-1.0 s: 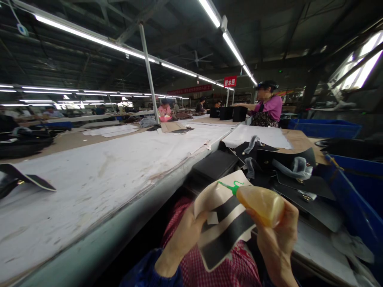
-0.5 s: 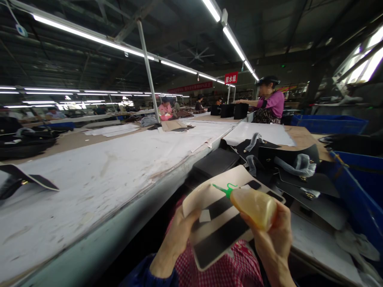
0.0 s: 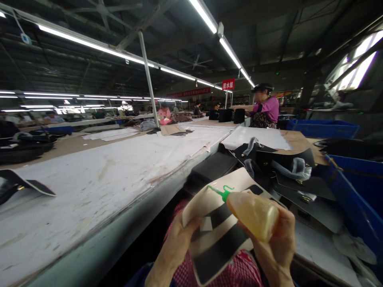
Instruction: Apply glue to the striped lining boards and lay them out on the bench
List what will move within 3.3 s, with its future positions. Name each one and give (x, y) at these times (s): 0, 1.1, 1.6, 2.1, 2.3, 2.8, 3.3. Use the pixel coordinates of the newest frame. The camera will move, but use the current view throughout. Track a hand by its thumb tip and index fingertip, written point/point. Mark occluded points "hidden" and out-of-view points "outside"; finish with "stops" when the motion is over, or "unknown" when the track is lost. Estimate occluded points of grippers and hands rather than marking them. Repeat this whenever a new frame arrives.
yellow glue bottle with green nozzle: (250, 213) (262, 206) (265, 203) (274, 198) (267, 208) (277, 203) (263, 207)
beige lining board with black stripes: (219, 225) (211, 228) (212, 227) (213, 226) (212, 226) (212, 227) (206, 226)
left hand: (200, 214)/(201, 205) (189, 220)/(187, 207) unknown
right hand: (242, 212)/(267, 202) (247, 211)/(276, 205) (254, 201)/(282, 196) (258, 199)/(288, 195) (256, 206)/(285, 200) (261, 201)/(293, 198) (249, 208)/(277, 200)

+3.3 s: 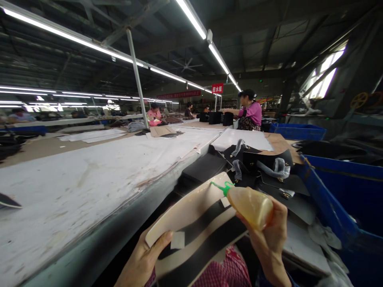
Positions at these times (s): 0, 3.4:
yellow glue bottle with green nozzle: (249, 206) (197, 206)
beige lining board with black stripes: (196, 228) (58, 170)
left hand: (172, 228)/(174, 217) (207, 207)/(202, 199)
right hand: (237, 208)/(262, 198) (207, 210)/(191, 218)

